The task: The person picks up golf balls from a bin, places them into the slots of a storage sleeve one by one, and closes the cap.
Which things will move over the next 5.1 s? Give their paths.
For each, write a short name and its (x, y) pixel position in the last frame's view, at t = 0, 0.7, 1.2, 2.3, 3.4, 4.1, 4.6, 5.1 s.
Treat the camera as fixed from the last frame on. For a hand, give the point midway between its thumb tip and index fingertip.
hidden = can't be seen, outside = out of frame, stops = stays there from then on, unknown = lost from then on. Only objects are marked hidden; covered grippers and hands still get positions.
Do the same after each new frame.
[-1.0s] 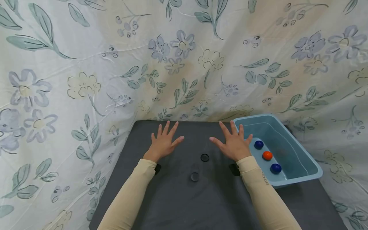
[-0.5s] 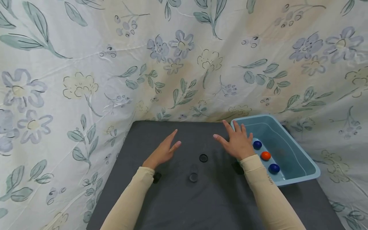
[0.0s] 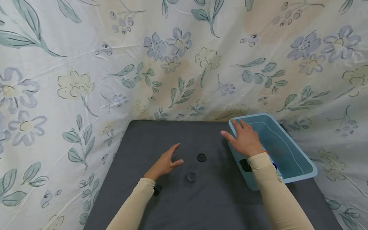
blue golf ball: (254, 144) (254, 144) (254, 144) (254, 144) hidden (253, 139) (255, 132) (247, 127)
clear plastic ball sleeve: (191, 177) (191, 177) (189, 171) (185, 169) stops
left hand: (182, 153) (191, 169) (194, 172) (194, 169) (191, 167) (190, 166) (191, 166) (194, 166)

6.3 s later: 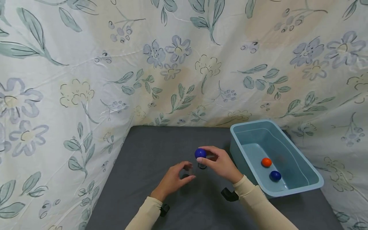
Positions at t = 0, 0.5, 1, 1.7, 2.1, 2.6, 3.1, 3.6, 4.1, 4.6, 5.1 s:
blue golf ball: (200, 154) (191, 168) (187, 174) (187, 176) (187, 176) (189, 175) stops
orange golf ball: (266, 162) (266, 162) (266, 162) (266, 162) (266, 162) (266, 162) (264, 158) (262, 154) (259, 150) (256, 141) (252, 134)
right hand: (200, 155) (194, 162) (210, 143) (245, 130) (252, 138) (258, 149) (265, 158) (266, 159) (263, 152) (257, 143) (253, 136)

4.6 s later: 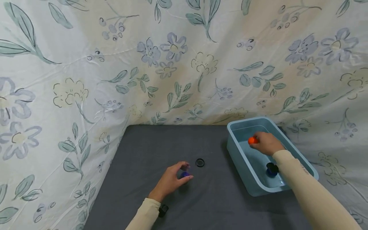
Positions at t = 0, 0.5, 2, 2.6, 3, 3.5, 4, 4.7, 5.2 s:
orange golf ball: (252, 141) (248, 134) (216, 147) (205, 155) (201, 159) (196, 163) (191, 172) stops
right hand: (254, 143) (249, 135) (215, 149) (203, 156) (199, 160) (195, 164) (194, 163) (215, 144) (236, 134)

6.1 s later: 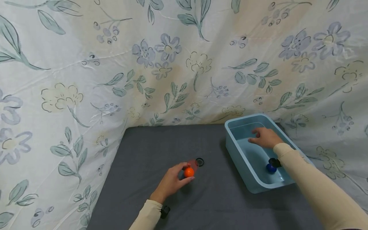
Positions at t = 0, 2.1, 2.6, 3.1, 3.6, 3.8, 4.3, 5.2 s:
blue golf ball: (271, 168) hidden (253, 151) (247, 142) (232, 136) (224, 139) (206, 145) (189, 160)

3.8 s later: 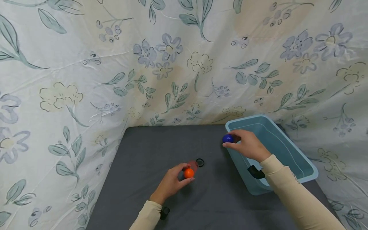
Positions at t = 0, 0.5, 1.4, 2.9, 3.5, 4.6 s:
orange golf ball: (189, 173) (189, 173) (188, 173) (188, 178) (187, 182) hidden
blue golf ball: (228, 139) (211, 145) (194, 160) (190, 171) (188, 175) (188, 175)
clear plastic ball sleeve: (190, 171) (189, 171) (189, 172) (189, 175) stops
right hand: (227, 141) (209, 147) (193, 161) (203, 158) (200, 163) (197, 158)

